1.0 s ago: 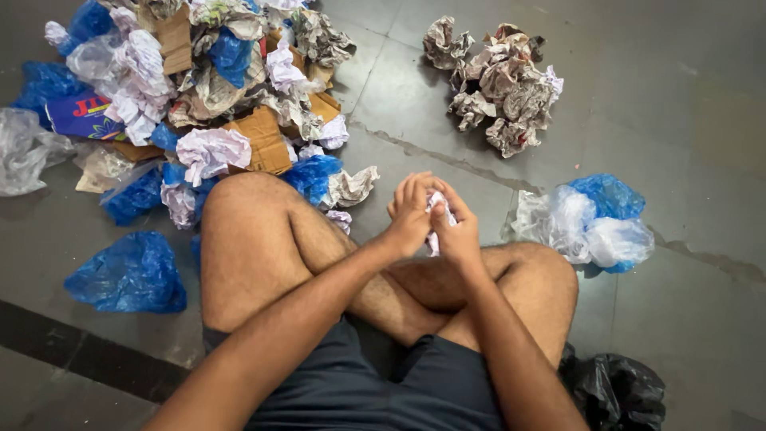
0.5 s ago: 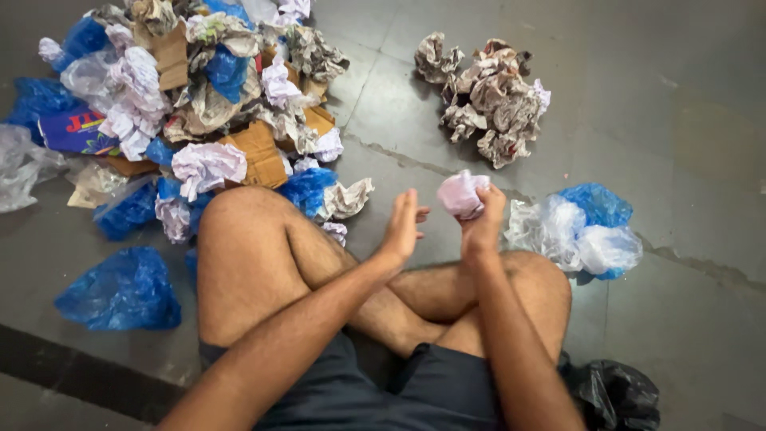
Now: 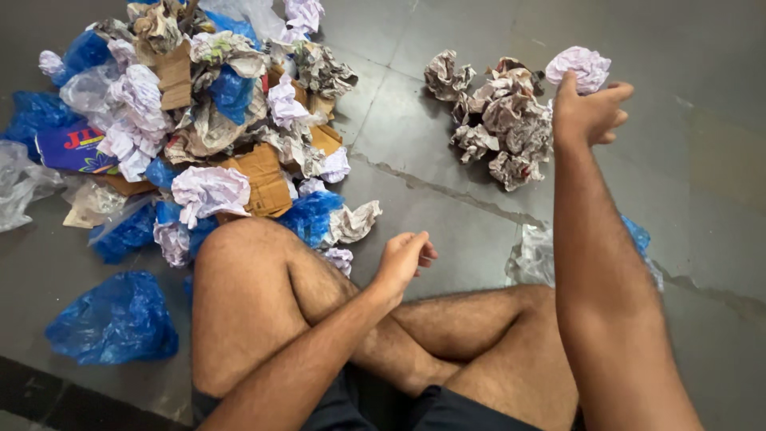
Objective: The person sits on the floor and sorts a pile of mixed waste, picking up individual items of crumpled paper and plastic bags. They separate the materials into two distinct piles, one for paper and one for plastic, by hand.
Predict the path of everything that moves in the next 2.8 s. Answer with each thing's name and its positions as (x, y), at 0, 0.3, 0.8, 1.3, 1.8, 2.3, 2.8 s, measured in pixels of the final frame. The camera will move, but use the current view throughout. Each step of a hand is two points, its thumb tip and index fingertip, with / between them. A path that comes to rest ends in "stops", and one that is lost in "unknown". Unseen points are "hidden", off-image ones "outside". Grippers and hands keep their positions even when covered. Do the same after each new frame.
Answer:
crumpled white paper ball: (578, 68) (541, 71) (551, 92) stops
left hand: (423, 237)/(428, 250) (425, 228)/(430, 242) (428, 228)/(432, 243) (427, 228)/(432, 242) (428, 226)/(432, 241) (383, 221)/(366, 205) (315, 173)/(279, 137)
right hand: (568, 81)/(614, 88) (542, 77)/(571, 80) (530, 102)/(574, 99) (555, 84)/(593, 93) (566, 62)/(588, 69) (493, 275)/(491, 272) (459, 257)/(459, 274)

